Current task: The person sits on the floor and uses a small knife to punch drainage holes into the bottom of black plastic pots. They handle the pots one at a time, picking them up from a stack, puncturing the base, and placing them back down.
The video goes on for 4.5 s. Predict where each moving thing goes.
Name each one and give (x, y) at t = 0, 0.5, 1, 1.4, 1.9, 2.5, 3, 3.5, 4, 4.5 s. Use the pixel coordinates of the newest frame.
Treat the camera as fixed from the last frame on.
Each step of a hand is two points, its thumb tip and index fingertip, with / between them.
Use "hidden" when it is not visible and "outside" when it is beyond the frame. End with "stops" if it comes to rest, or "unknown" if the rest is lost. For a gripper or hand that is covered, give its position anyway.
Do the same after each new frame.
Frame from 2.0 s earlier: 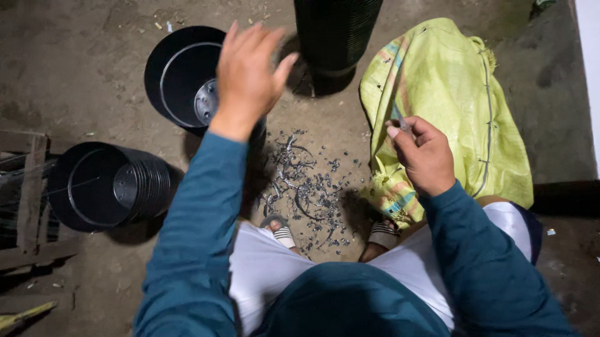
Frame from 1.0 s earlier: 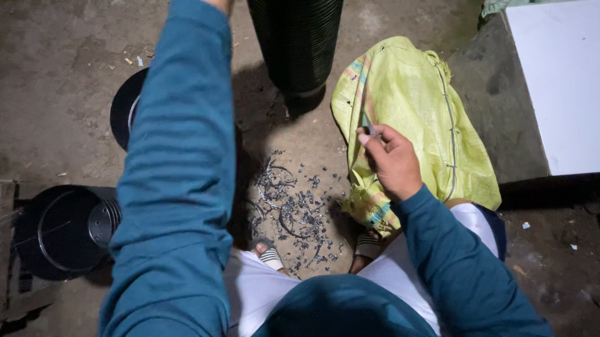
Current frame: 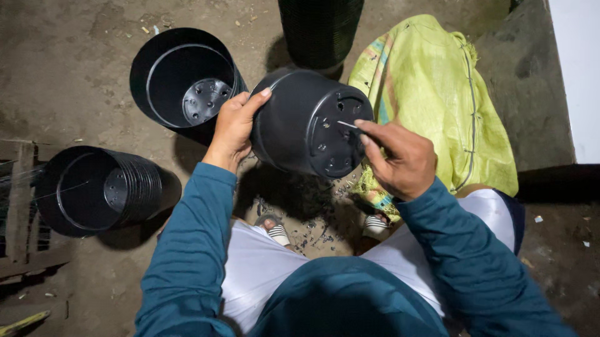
small metal knife: (351, 125) (352, 140) (353, 137) (351, 144) (361, 141) (367, 143) (365, 142) (408, 107) (353, 139) (355, 141)
black plastic pot: (309, 123) (308, 117) (309, 86) (315, 99) (315, 116) (316, 129) (317, 138) (313, 111) (307, 109) (300, 110)
left hand: (263, 93)/(271, 97) (278, 95)/(272, 98) (279, 94)/(261, 97) (277, 94)/(267, 99) (290, 98)/(280, 99) (287, 98)/(280, 111) (292, 103)/(283, 114) (256, 85)/(269, 91) (253, 83)/(259, 97) (260, 82)/(262, 88)
right hand: (365, 137)/(362, 122) (360, 147)/(362, 144) (362, 146)/(353, 157) (361, 149)/(347, 165) (368, 151)/(368, 148) (377, 151)/(378, 138) (351, 151)/(356, 150) (406, 115)/(405, 115) (374, 145)/(361, 134) (365, 150)/(365, 142)

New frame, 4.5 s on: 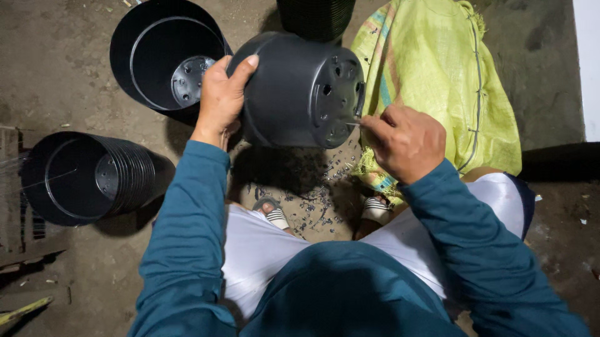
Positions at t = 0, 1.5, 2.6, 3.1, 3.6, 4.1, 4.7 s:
small metal knife: (354, 122) (411, 99) (394, 98) (391, 103) (405, 81) (369, 100) (335, 113)
black plastic pot: (296, 90) (232, 29) (163, 50) stops
black plastic pot: hidden hidden hidden hidden outside (299, 95) (302, 110)
left hand: (252, 59)/(254, 66) (164, 31)/(163, 40) unknown
right hand: (365, 131)/(365, 123) (387, 105)/(392, 117) (381, 105)/(380, 112) (376, 108)/(375, 117) (402, 93)/(394, 92) (377, 108)/(375, 94) (356, 128)/(343, 107)

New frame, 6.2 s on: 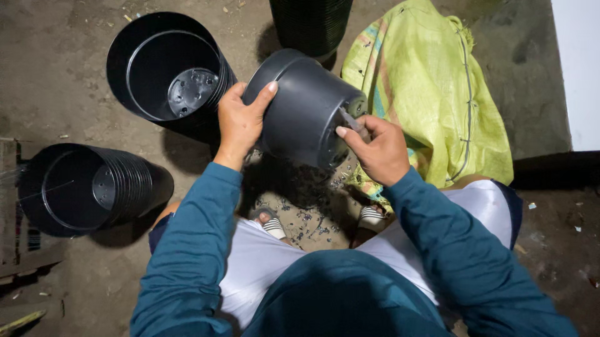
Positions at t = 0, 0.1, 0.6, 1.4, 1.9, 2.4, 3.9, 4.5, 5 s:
small metal knife: (351, 120) (346, 123) (337, 184) (375, 106) (362, 119) (385, 116) (375, 115) (366, 116) (366, 110)
black plastic pot: (303, 109) (303, 108) (296, 93) (300, 98) (302, 98) (333, 91) (319, 77) (306, 69) (305, 68)
left hand: (273, 87)/(268, 92) (274, 87)/(268, 93) (234, 75)/(247, 80) (240, 76)/(248, 86) (255, 80)/(254, 84) (262, 132)/(280, 118) (240, 119)/(268, 83) (264, 122)/(262, 84) (262, 120)/(260, 82)
right hand: (343, 133)/(350, 139) (339, 134)/(346, 140) (336, 198)/(353, 196) (385, 113)/(384, 111) (374, 124)/(373, 123) (389, 114)/(378, 125) (384, 120)/(377, 130) (375, 123)/(377, 132) (379, 116)/(384, 117)

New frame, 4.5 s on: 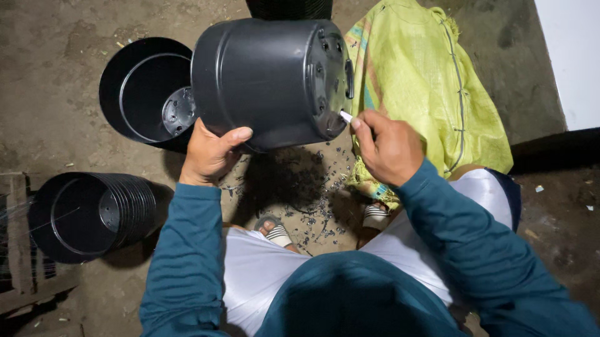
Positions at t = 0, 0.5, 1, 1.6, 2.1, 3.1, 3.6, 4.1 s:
small metal knife: (347, 117) (344, 113) (348, 126) (363, 113) (402, 88) (377, 117) (372, 117) (386, 87)
black plastic pot: (270, 82) (269, 81) (274, 81) (269, 74) (251, 78) (151, 86) stops
left hand: (247, 135)/(241, 98) (244, 134)/(238, 97) (256, 138)/(251, 109) (248, 133)/(244, 105) (232, 129)/(227, 98) unknown
right hand: (356, 123)/(360, 132) (357, 117)/(363, 117) (350, 132)/(345, 148) (348, 124)/(352, 114) (382, 95)/(383, 107) (359, 120)/(356, 117) (354, 121)/(353, 120) (391, 96)/(380, 89)

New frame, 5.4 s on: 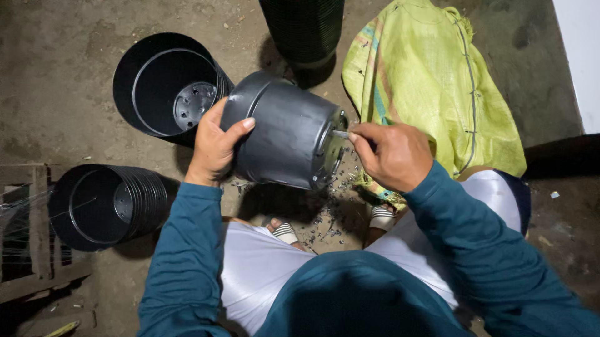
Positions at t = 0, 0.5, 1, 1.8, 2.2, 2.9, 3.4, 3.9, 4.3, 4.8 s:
small metal knife: (343, 135) (356, 121) (348, 134) (361, 118) (366, 112) (352, 131) (366, 121) (345, 129) (344, 132) (361, 119)
black plastic pot: (284, 130) (290, 123) (290, 121) (290, 122) (286, 121) (278, 128) (292, 100) (299, 138) (289, 123) (292, 99)
left hand: (251, 123)/(250, 102) (260, 123)/(255, 99) (256, 125)/(251, 97) (252, 118)/(253, 97) (227, 112)/(241, 91) (233, 116)/(236, 92) (250, 151)/(253, 126) (273, 125)/(273, 115) (261, 116)/(260, 102) (259, 114)/(256, 95)
right hand: (355, 138)/(354, 133) (363, 124)/(350, 139) (356, 134)/(347, 144) (375, 127)/(370, 116) (379, 117)/(380, 113) (362, 135)/(364, 134) (374, 118)/(359, 133) (365, 137)/(355, 123) (355, 139)/(354, 140) (371, 119)/(359, 143)

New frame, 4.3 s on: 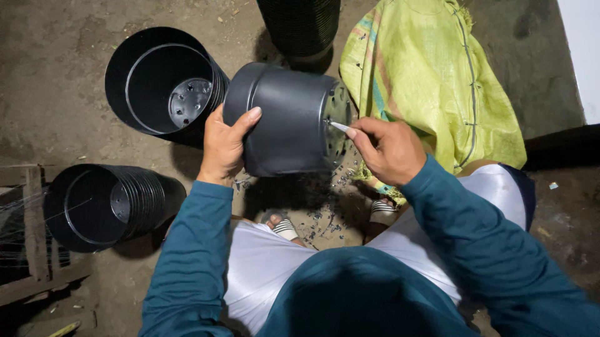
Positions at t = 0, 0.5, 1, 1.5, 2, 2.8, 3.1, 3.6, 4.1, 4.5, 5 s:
small metal knife: (341, 127) (358, 114) (347, 128) (383, 101) (362, 106) (348, 129) (347, 119) (347, 135) (351, 120) (341, 129) (375, 92)
black plastic pot: (286, 120) (288, 95) (298, 113) (301, 114) (295, 121) (280, 128) (283, 128) (277, 127) (283, 117) (278, 124) (271, 113)
left hand: (257, 113)/(256, 98) (256, 110)/(252, 92) (264, 120)/(263, 105) (245, 109)/(254, 98) (254, 115)/(257, 103) (244, 121)/(249, 112) (246, 121)/(252, 110) (247, 122)/(251, 114) (243, 123)/(246, 107) (247, 119)/(249, 109) (222, 108)/(229, 92)
right hand: (352, 135)/(352, 135) (369, 114)/(357, 139) (341, 139)/(337, 134) (391, 108)/(385, 106) (368, 108)/(354, 97) (356, 131)/(351, 122) (369, 126)/(349, 111) (352, 137)/(350, 141) (361, 120)/(347, 132) (359, 144)/(353, 130) (379, 104)/(379, 90)

